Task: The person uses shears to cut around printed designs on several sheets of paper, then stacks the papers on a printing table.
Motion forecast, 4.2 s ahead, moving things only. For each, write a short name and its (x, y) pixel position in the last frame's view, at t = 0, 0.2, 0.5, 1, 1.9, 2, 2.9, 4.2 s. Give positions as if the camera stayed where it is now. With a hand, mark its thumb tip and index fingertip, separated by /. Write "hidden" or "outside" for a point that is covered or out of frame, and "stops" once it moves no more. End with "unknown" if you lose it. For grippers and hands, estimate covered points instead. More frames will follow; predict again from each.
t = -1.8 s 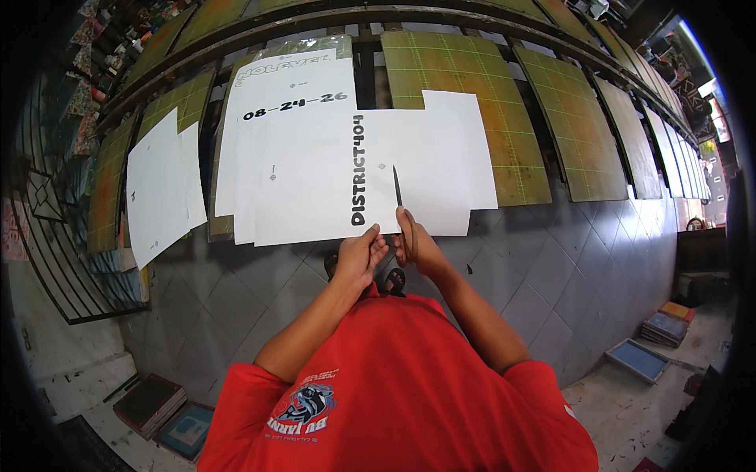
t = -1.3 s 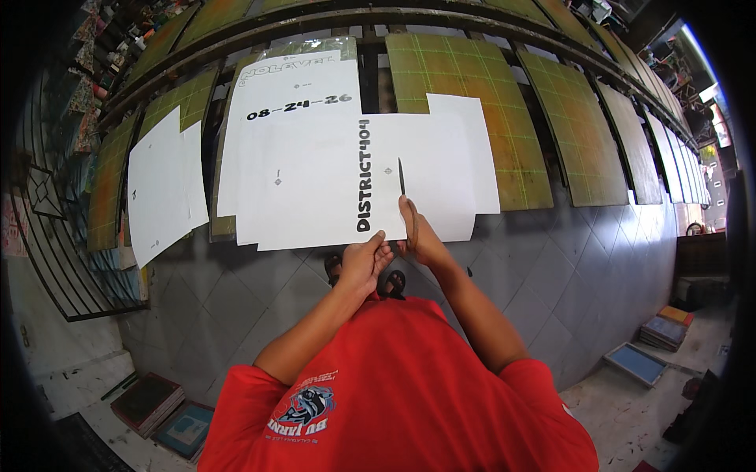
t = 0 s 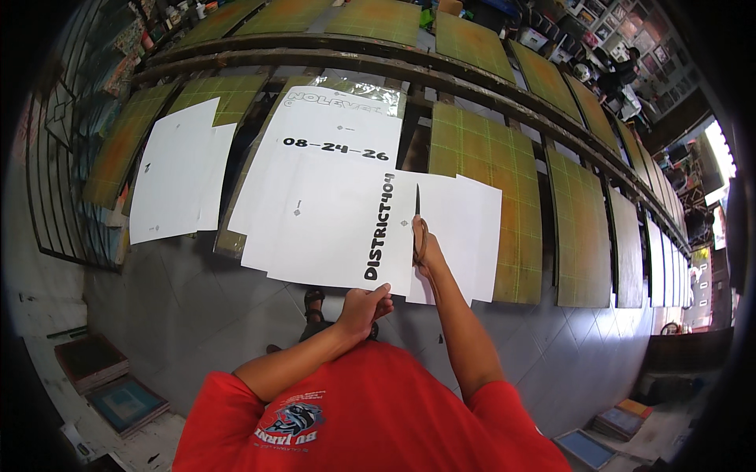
large metal shears: (418, 219) (423, 208) (420, 203) (446, 203) (490, 252) (486, 251) (421, 260) (422, 239)
paper sheet printed DISTRICT404: (357, 227) (353, 228) (336, 226) (323, 216) (209, 176) (198, 174) (171, 171) (171, 171)
paper sheet printed 08-24-26: (335, 151) (335, 151) (335, 151) (335, 151) (335, 151) (335, 151) (331, 188) (330, 177)
left hand: (388, 286)/(387, 295) (388, 289)/(386, 298) (385, 285)/(385, 295) (364, 273)/(366, 282) (167, 211)/(164, 219) (163, 217)/(160, 223) (216, 253)/(222, 266) (280, 276)/(275, 262)
right hand: (420, 214)/(403, 239) (423, 204)/(409, 229) (423, 198)/(413, 221) (440, 202)/(436, 222) (480, 256)/(477, 272) (474, 257)/(472, 273) (394, 276)/(405, 281) (413, 255)/(420, 263)

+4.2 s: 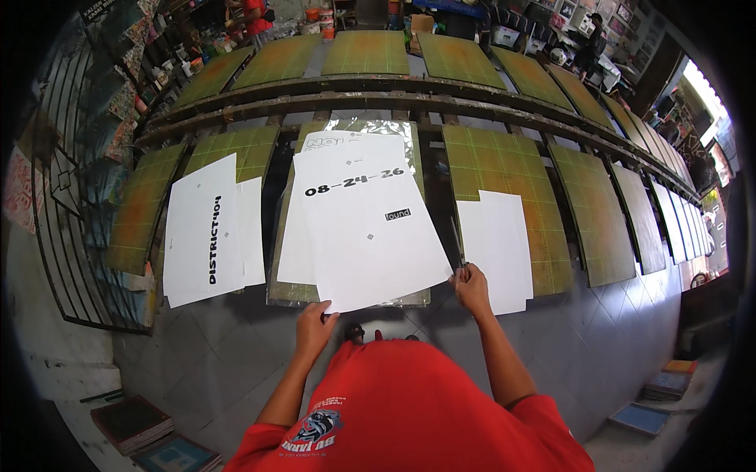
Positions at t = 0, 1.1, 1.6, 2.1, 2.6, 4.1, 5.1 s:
large metal shears: (461, 256) (449, 256) (433, 264) (462, 254) (468, 263) (456, 252) (462, 249)
paper sheet printed 08-24-26: (364, 215) (362, 207) (361, 207) (361, 209) (364, 211) (366, 208) (355, 195)
left hand: (336, 315)/(328, 303) (328, 310)/(318, 303) (327, 303)/(320, 300) (325, 301)/(318, 295) (330, 303)/(321, 290) (431, 265)/(433, 254) (386, 213)/(384, 205)
right hand: (455, 272)/(463, 278) (450, 275)/(455, 276) (443, 280)/(448, 277) (453, 271)/(457, 277) (449, 271)/(457, 272) (440, 259)/(446, 262) (446, 258)/(450, 266)

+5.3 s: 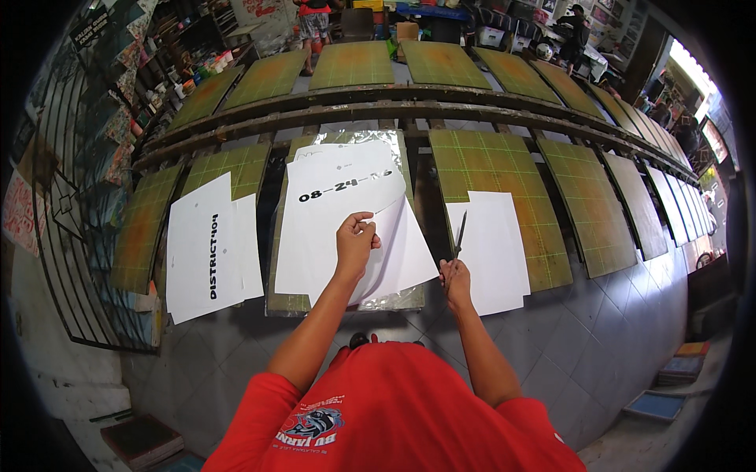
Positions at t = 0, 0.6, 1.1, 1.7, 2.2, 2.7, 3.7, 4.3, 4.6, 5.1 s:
large metal shears: (456, 250) (435, 246) (464, 235) (499, 219) (500, 218) (496, 213) (497, 273) (505, 318) (475, 318) (472, 307)
paper sheet printed 08-24-26: (343, 204) (349, 213) (369, 220) (398, 234) (401, 239) (394, 239) (388, 238) (420, 238) (423, 239) (425, 244)
left hand: (375, 224)/(374, 216) (408, 222)/(410, 218) (365, 264)/(354, 249) (392, 286)/(400, 296) (418, 297)/(432, 303) (415, 283)/(426, 286) (429, 277)/(432, 283) (442, 275)/(443, 281) (443, 277)/(442, 282) (446, 283)/(444, 288)
right hand: (442, 260)/(446, 268) (414, 261)/(424, 261) (436, 252)/(449, 251) (488, 229)/(494, 231) (488, 233)/(496, 231) (483, 227)/(491, 225) (475, 276)/(480, 281) (503, 319)/(494, 330) (471, 326)/(465, 341) (471, 311)/(462, 331)

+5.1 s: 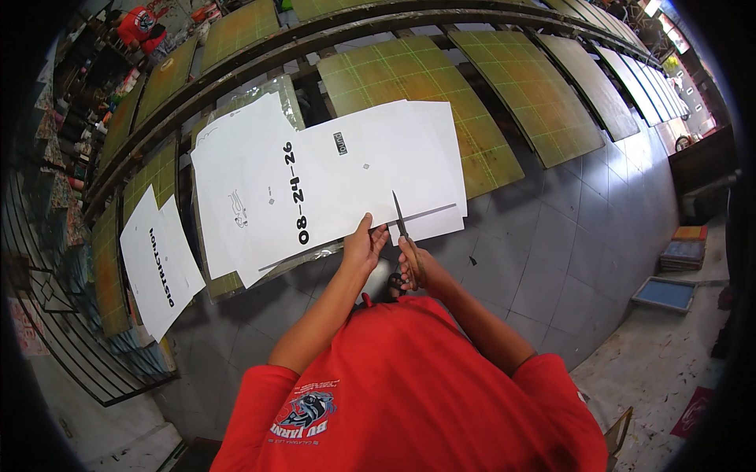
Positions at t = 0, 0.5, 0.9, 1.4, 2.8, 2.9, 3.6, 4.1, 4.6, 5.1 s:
large metal shears: (404, 232) (407, 235) (407, 228) (407, 218) (405, 184) (404, 184) (405, 160) (403, 146) (395, 141) (413, 131)
left hand: (369, 214)/(372, 219) (369, 217)/(371, 221) (373, 222)/(375, 226) (377, 225)/(380, 230) (383, 229)/(384, 229) (382, 228)/(383, 228) (382, 230)/(384, 231) (383, 231)/(385, 230) (378, 228)/(379, 228) (381, 236)/(381, 230)
right hand: (402, 238)/(402, 262) (407, 235)/(412, 261) (407, 229)/(410, 255) (408, 218)/(408, 247) (405, 177)/(392, 200) (401, 177)/(391, 197) (403, 152)/(389, 180) (399, 139)/(386, 166) (394, 135)/(393, 164) (396, 147)/(398, 141)

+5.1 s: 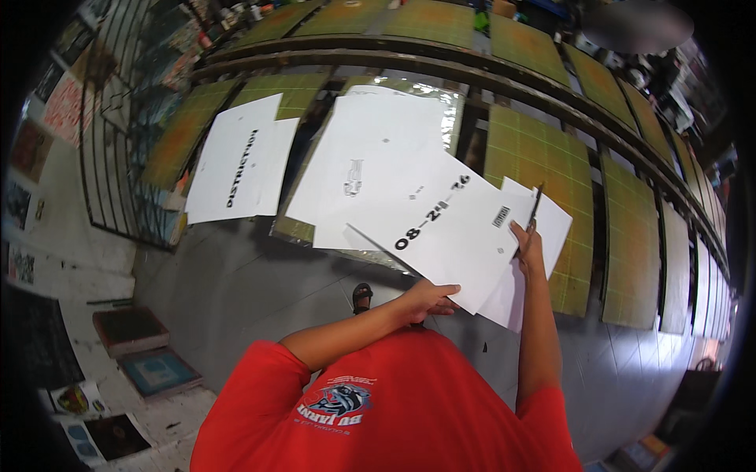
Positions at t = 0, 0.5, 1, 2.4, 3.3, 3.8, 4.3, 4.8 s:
large metal shears: (532, 219) (525, 247) (463, 268) (473, 250) (422, 296) (426, 288) (436, 285) (440, 280)
paper sheet printed 08-24-26: (443, 224) (430, 216) (388, 220) (384, 196) (377, 203) (383, 206) (396, 210) (400, 214)
left hand: (457, 288)/(457, 281) (371, 249)/(388, 251) (373, 263)/(382, 261) (400, 249)/(410, 260) (412, 250)/(411, 252) (417, 256)/(417, 260) (423, 265)/(422, 268) (424, 272)/(423, 276)
right hand: (512, 224)/(514, 219) (498, 257)/(503, 245) (438, 267)/(446, 262) (443, 251)/(457, 250) (417, 299)/(410, 319) (420, 290)/(411, 312) (434, 288)/(420, 310) (438, 281)/(424, 301)

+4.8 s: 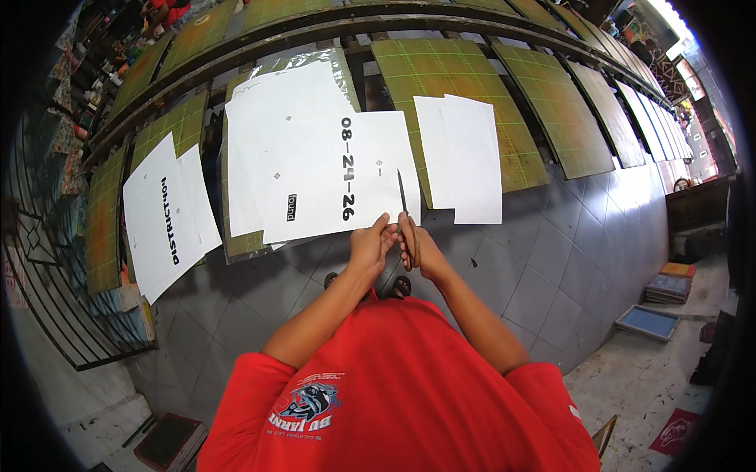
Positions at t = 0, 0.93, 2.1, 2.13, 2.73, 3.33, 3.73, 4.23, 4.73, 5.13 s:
large metal shears: (405, 214) (433, 201) (441, 169) (441, 167) (452, 153) (447, 121) (454, 116) (495, 144) (417, 170) (410, 159)
paper sheet printed 08-24-26: (335, 175) (363, 170) (378, 169) (380, 169) (383, 170) (377, 145) (379, 148) (292, 175) (166, 214) (176, 214)
paper sheet with figure drawing: (278, 104) (278, 104) (278, 104) (278, 104) (278, 104) (278, 104) (278, 104) (278, 104) (278, 104) (285, 151)
left hand: (386, 215)/(386, 219) (415, 216)/(414, 220) (413, 225)/(412, 225) (413, 224)/(411, 225) (421, 225)/(419, 226) (416, 191)/(416, 199) (415, 193)/(413, 198) (244, 226)/(244, 230) (156, 275)/(158, 278) (165, 277)/(168, 279)
right hand: (403, 215)/(401, 241) (432, 195)/(420, 223) (442, 159)/(421, 182) (441, 159)/(421, 183) (450, 144)/(429, 168) (446, 113)/(446, 140) (455, 108)/(450, 132) (497, 143)/(491, 163) (410, 180)/(419, 191) (399, 175)/(412, 179)

